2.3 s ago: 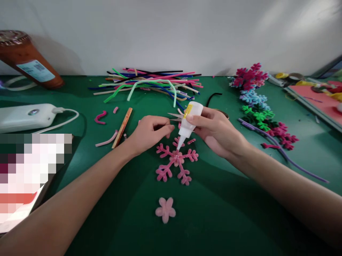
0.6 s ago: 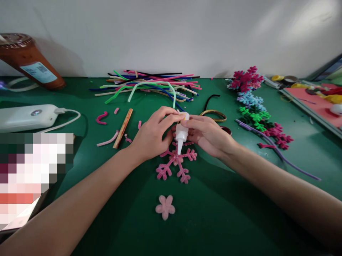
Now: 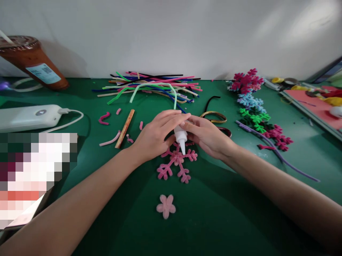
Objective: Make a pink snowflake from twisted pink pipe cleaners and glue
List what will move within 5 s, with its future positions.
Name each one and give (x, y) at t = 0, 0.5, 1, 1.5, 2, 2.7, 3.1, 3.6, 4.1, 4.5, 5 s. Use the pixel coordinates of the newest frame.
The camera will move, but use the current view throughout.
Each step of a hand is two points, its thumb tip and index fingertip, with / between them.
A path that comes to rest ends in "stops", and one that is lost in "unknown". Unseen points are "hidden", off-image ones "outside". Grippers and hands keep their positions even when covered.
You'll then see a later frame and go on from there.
small white glue bottle with yellow label: (180, 132) (180, 130) (180, 129) (181, 129) (181, 130) (181, 130) (183, 134) (159, 107) (160, 112) stops
small light pink pipe cleaner flower: (166, 206) (166, 206) (159, 203) (157, 205) (184, 165) (186, 151) (188, 155) (197, 157) (184, 183) (190, 149) (178, 150)
left hand: (180, 133)/(192, 117) (177, 129)/(190, 122) (176, 130)/(190, 122) (176, 130)/(191, 122) (177, 130)/(190, 122) (177, 130)/(191, 123) (178, 132)/(194, 130) (168, 116)/(163, 103) (171, 118)/(160, 97) (166, 117)/(169, 116) (170, 141)/(171, 146)
right hand: (179, 123)/(175, 121) (175, 193)/(182, 194) (164, 220)/(167, 214) (166, 217)/(171, 215) (199, 173)/(195, 169) (198, 161)/(197, 159) (201, 162)/(200, 161) (210, 164)/(211, 171) (199, 193)/(198, 193) (198, 150)/(198, 156) (184, 148)/(190, 158)

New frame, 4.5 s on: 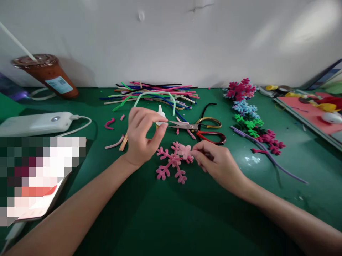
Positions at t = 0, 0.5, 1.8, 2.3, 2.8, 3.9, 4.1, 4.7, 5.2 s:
small light pink pipe cleaner flower: (185, 152) (175, 153) (175, 157) (176, 158) (175, 154) (176, 155) (176, 156) stops
left hand: (164, 124)/(167, 123) (168, 145)/(168, 149) (173, 153)/(168, 161) (173, 154)/(168, 161) (170, 149)/(174, 149) (173, 151)/(168, 158) (172, 152)/(168, 159) (171, 152)/(166, 159) (174, 156)/(178, 156)
right hand: (192, 152)/(193, 158) (181, 151)/(185, 160) (181, 154)/(182, 160) (181, 153)/(182, 159) (182, 150)/(184, 159) (183, 154)/(183, 160) (182, 155)/(183, 162) (182, 156)/(185, 163) (187, 148)/(189, 155)

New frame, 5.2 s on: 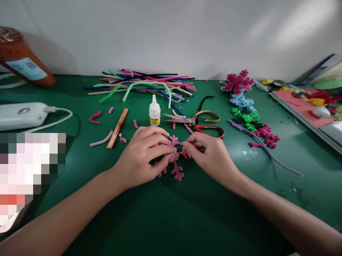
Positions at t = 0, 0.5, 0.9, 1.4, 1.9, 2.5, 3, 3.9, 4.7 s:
left hand: (170, 153)/(176, 153) (173, 155)/(178, 155) (173, 155)/(176, 156) (173, 156)/(176, 156) (173, 158)/(178, 158) (174, 160)/(181, 160) (173, 159)/(175, 160) (174, 160)/(179, 160) (175, 160)/(176, 159)
right hand: (185, 144)/(187, 151) (184, 143)/(186, 150) (184, 144)/(185, 151) (184, 144)/(185, 151) (185, 144)/(187, 150) (207, 128)/(214, 134) (190, 143)/(182, 139) (187, 150)/(182, 154) (180, 156)/(174, 154)

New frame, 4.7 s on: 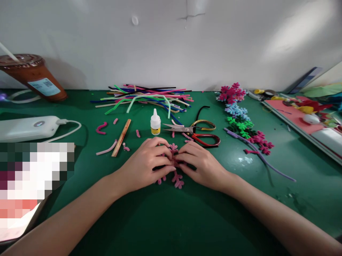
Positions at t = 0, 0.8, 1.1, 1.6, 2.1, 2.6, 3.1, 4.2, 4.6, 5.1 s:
left hand: (175, 167)/(176, 166) (167, 156)/(166, 165) (170, 160)/(167, 167) (162, 151)/(163, 152) (163, 151)/(166, 152) (170, 163)/(174, 162) (174, 170)/(179, 166) stops
right hand: (179, 164)/(173, 162) (173, 163)/(170, 163) (173, 163)/(171, 164) (172, 164)/(169, 164) (172, 165)/(171, 166) (191, 146)/(183, 144) (188, 148)/(180, 147) (182, 153)/(174, 148) (184, 152)/(176, 148) (188, 151)/(180, 148)

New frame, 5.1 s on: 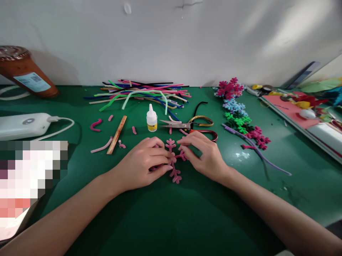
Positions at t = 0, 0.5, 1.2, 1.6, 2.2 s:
right hand: (185, 147)/(177, 144) (184, 156)/(176, 158) (176, 179)/(176, 180) (178, 171)/(177, 173) (185, 154)/(182, 157)

